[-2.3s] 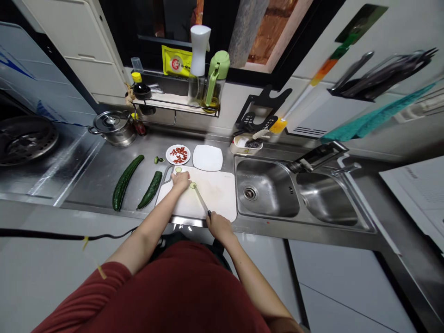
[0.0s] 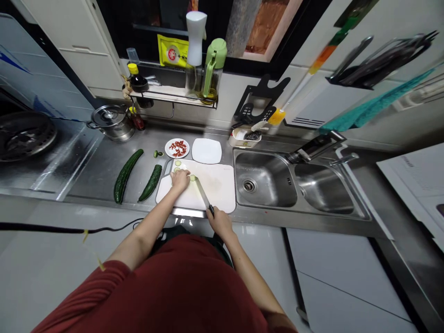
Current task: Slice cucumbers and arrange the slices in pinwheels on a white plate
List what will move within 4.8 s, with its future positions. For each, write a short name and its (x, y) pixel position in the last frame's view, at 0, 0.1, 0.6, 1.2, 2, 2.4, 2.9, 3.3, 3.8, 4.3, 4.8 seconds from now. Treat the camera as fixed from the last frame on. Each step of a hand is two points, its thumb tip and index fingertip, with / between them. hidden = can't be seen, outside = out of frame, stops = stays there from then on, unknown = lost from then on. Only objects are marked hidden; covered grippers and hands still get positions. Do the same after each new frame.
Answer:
black-handled kitchen knife: (204, 196) (204, 194) (204, 188) stops
pale green cucumber slice: (193, 178) (193, 177) (194, 178) (194, 178) (175, 183) stops
pale green cucumber slice: (178, 164) (178, 164) (178, 164) (178, 164) (178, 164) (178, 164) (178, 164) (178, 164) (178, 163) (184, 166) (190, 169)
left hand: (188, 176)/(190, 175) (188, 177)/(190, 175) (192, 178)/(192, 176) (191, 176)/(193, 177) (178, 186)/(176, 180) (173, 185)/(170, 179) (173, 185)/(169, 176) (182, 172)/(180, 166) (177, 164)/(177, 162) (178, 163)/(178, 162) (186, 168)/(188, 167)
right hand: (208, 210)/(211, 213) (208, 207)/(211, 210) (207, 199)/(211, 202) (209, 199)/(214, 202) stops

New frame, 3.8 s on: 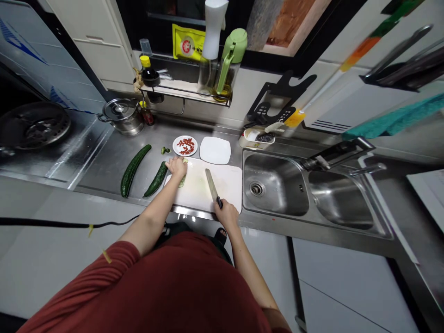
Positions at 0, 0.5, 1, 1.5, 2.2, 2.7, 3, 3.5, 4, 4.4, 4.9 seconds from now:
black-handled kitchen knife: (213, 189) (213, 188) (213, 188) (213, 191) (210, 194) (210, 196) (209, 196) (208, 193) (209, 196) stops
pale green cucumber slice: (185, 161) (191, 165) (197, 168) (202, 176) stops
left hand: (184, 162)/(184, 160) (185, 161)/(185, 160) (193, 167)/(195, 166) (197, 175)/(200, 173) (198, 173)/(198, 171) stops
right hand: (217, 203)/(220, 205) (217, 202)/(220, 205) (217, 202)/(220, 205) (217, 205)/(220, 207) (215, 209)/(219, 211) (215, 211)/(219, 212) (213, 212)/(217, 214) (211, 207)/(215, 209) (214, 213)/(218, 215) (212, 208)/(215, 210) (214, 213)/(218, 215)

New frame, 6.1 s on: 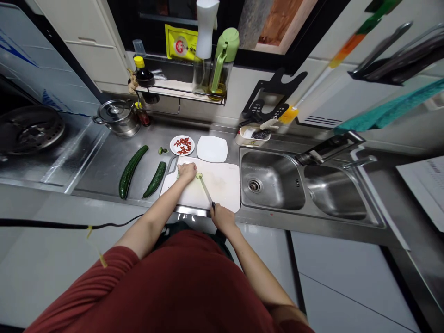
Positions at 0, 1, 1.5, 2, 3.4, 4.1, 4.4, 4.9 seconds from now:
black-handled kitchen knife: (207, 192) (208, 192) (209, 197) (215, 197) (214, 193) (232, 188) stops
pale green cucumber slice: (199, 176) (199, 176) (199, 176) (201, 175) (179, 186) (180, 183) hidden hidden
left hand: (196, 170)/(196, 170) (197, 176)/(197, 174) (197, 177)/(197, 174) (200, 175)/(198, 174) (176, 186)/(175, 183) (182, 183)/(183, 178) (190, 178)/(190, 174) (189, 165)/(177, 148)
right hand: (212, 208)/(216, 210) (211, 204)/(214, 205) (214, 210)/(217, 212) (218, 210)/(222, 214) (217, 206)/(220, 210) (233, 193)/(232, 199) (231, 193)/(232, 199) (232, 195)/(238, 194)

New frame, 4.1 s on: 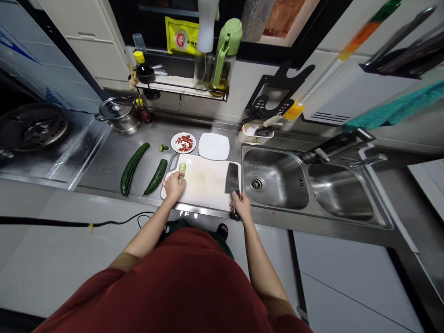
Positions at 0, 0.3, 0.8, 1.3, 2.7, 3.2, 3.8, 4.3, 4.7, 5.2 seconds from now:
white rounded rectangular plate: (214, 146) (214, 146) (214, 146) (214, 146) (213, 146) (211, 152) (205, 172) (205, 177) stops
left hand: (183, 180)/(184, 176) (191, 175)/(191, 172) (190, 162)/(178, 146) (194, 159)/(192, 152) (197, 153)/(198, 155) (194, 161)/(193, 161) (190, 186)/(187, 185) (191, 189)/(188, 188) (191, 189)/(187, 188) (183, 185)/(183, 185)
right hand: (234, 191)/(233, 197) (233, 191)/(233, 197) (233, 193)/(240, 192) (235, 175)/(241, 176) (229, 153)/(230, 156) (227, 161)/(228, 164) (220, 185)/(222, 187) stops

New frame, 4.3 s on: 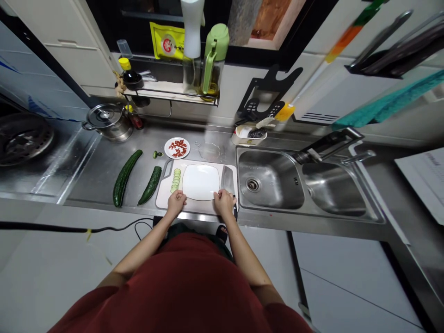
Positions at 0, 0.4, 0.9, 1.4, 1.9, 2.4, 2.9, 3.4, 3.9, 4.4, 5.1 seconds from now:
pale green cucumber slice: (174, 189) (174, 189) (174, 189) (174, 189) (174, 191) (186, 186) (196, 180) (198, 182) (200, 185) (202, 184) (201, 178)
left hand: (186, 195)/(183, 195) (186, 196)/(183, 195) (178, 192)/(179, 192) (174, 192)/(169, 190) (173, 193)/(171, 192) (186, 183)/(184, 181) (196, 178)/(193, 175) (197, 179)/(197, 177) (198, 181)/(198, 181) (199, 182)/(200, 182) (201, 176)/(198, 172)
right hand: (216, 193)/(218, 195) (216, 193)/(218, 195) (216, 193)/(219, 193) (219, 192)/(220, 191) (220, 194)/(220, 193) (215, 187)/(214, 186) (201, 179)/(200, 177) (202, 178)/(201, 180) stops

